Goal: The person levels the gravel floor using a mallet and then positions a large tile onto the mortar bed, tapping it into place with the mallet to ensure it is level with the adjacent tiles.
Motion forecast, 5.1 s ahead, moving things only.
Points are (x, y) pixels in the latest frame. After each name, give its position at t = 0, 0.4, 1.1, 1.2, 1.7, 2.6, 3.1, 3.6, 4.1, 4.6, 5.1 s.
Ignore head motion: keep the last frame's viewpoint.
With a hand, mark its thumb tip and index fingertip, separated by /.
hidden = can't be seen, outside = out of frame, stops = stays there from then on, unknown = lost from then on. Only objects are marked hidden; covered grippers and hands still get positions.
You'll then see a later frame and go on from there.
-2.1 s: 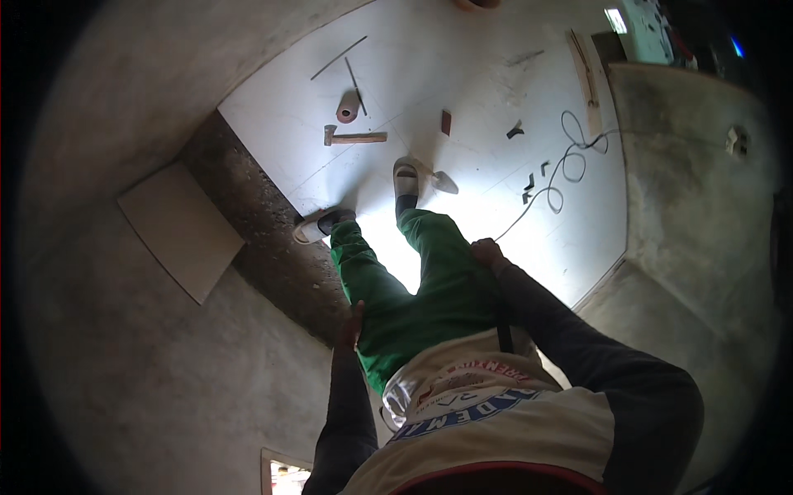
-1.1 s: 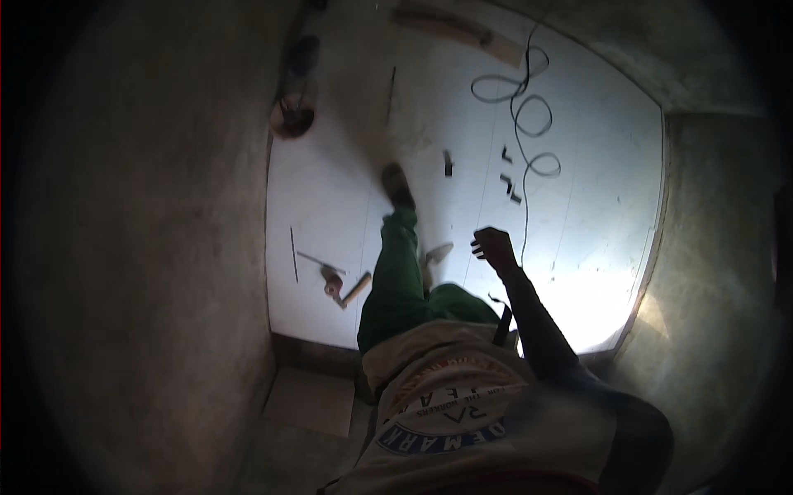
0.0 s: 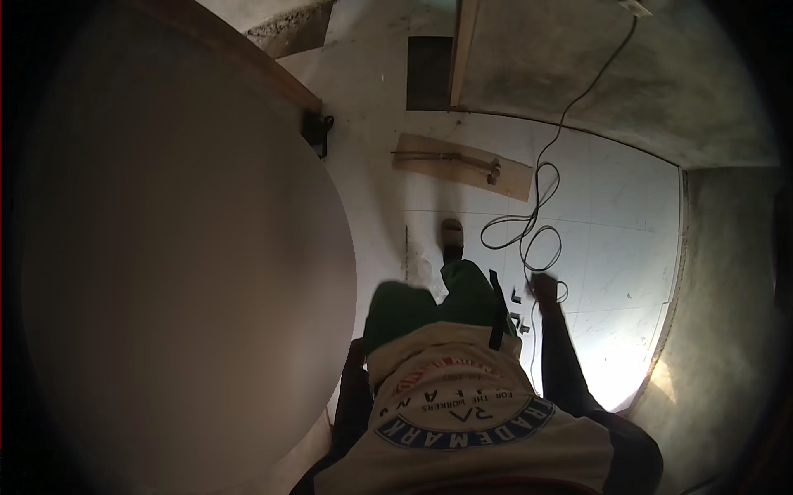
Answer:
left hand: (371, 344)/(368, 342) (362, 255)/(362, 258) (287, 105)/(288, 107) (296, 110)/(297, 114) (275, 87)/(275, 93) outside outside outside outside outside outside
right hand: (531, 275)/(529, 278) (493, 200)/(495, 207) (427, 119)/(433, 128) (421, 106)/(427, 114) (403, 27)/(404, 33) (415, 21)/(416, 27) (419, 4)/(414, 5) outside outside outside outside

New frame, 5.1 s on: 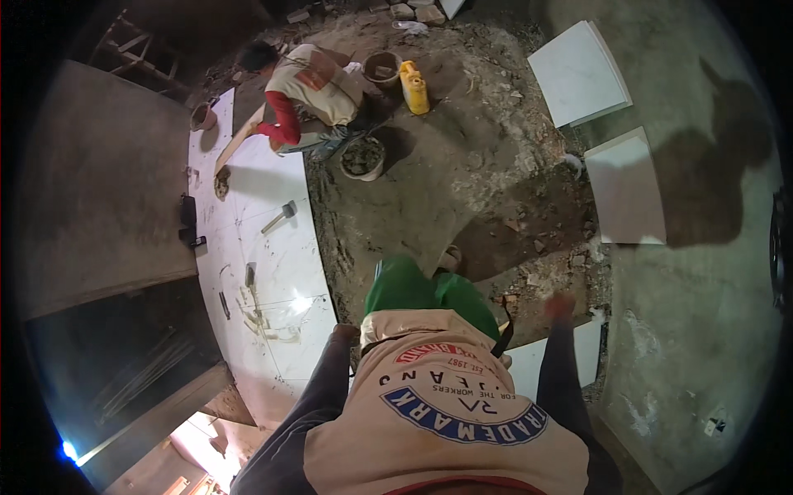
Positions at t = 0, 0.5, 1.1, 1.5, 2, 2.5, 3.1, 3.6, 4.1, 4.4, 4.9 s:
left hand: (362, 334)/(355, 334) (400, 226)/(395, 225) (411, 101)/(411, 104) (478, 114)/(477, 121) (413, 54)/(413, 59) (363, 16)/(363, 20) (395, 20)/(399, 24) outside outside unknown
right hand: (554, 290)/(550, 297) (565, 168)/(564, 178) (572, 137)/(573, 143) (573, 39)/(574, 42) (498, 19)/(501, 21) outside outside outside outside unknown

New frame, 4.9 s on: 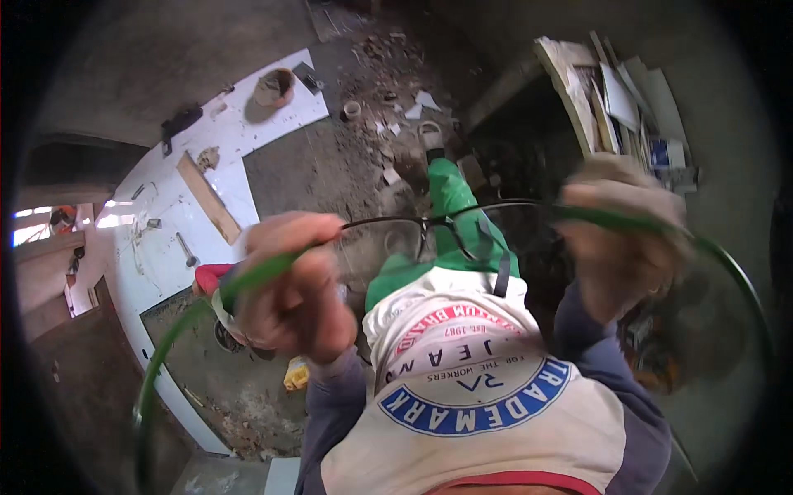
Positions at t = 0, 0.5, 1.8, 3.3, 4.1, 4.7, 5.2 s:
eyeglasses with green arms: (434, 226) (348, 158) outside outside outside outside outside
left hand: (320, 248)/(326, 236) (333, 152)/(330, 153) outside outside outside outside outside
right hand: (605, 202)/(595, 184) (457, 134)/(461, 142) outside outside outside outside unknown

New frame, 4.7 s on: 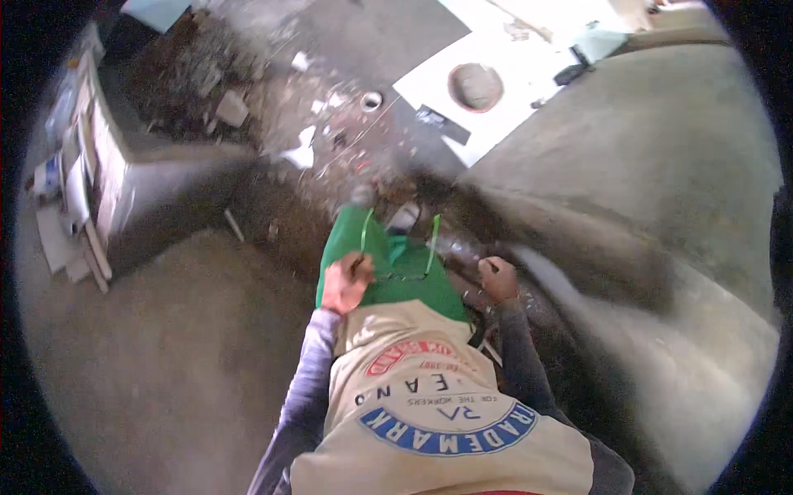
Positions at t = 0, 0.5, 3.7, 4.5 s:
eyeglasses with green arms: (390, 275) (337, 217) (368, 191) (518, 306)
left hand: (369, 265)/(367, 266) (313, 211)/(317, 217) (358, 185)/(354, 191) (527, 287)/(518, 273)
right hand: (484, 258)/(488, 257) (736, 343)/(746, 384) (755, 336)/(754, 356) (526, 405)/(523, 403)

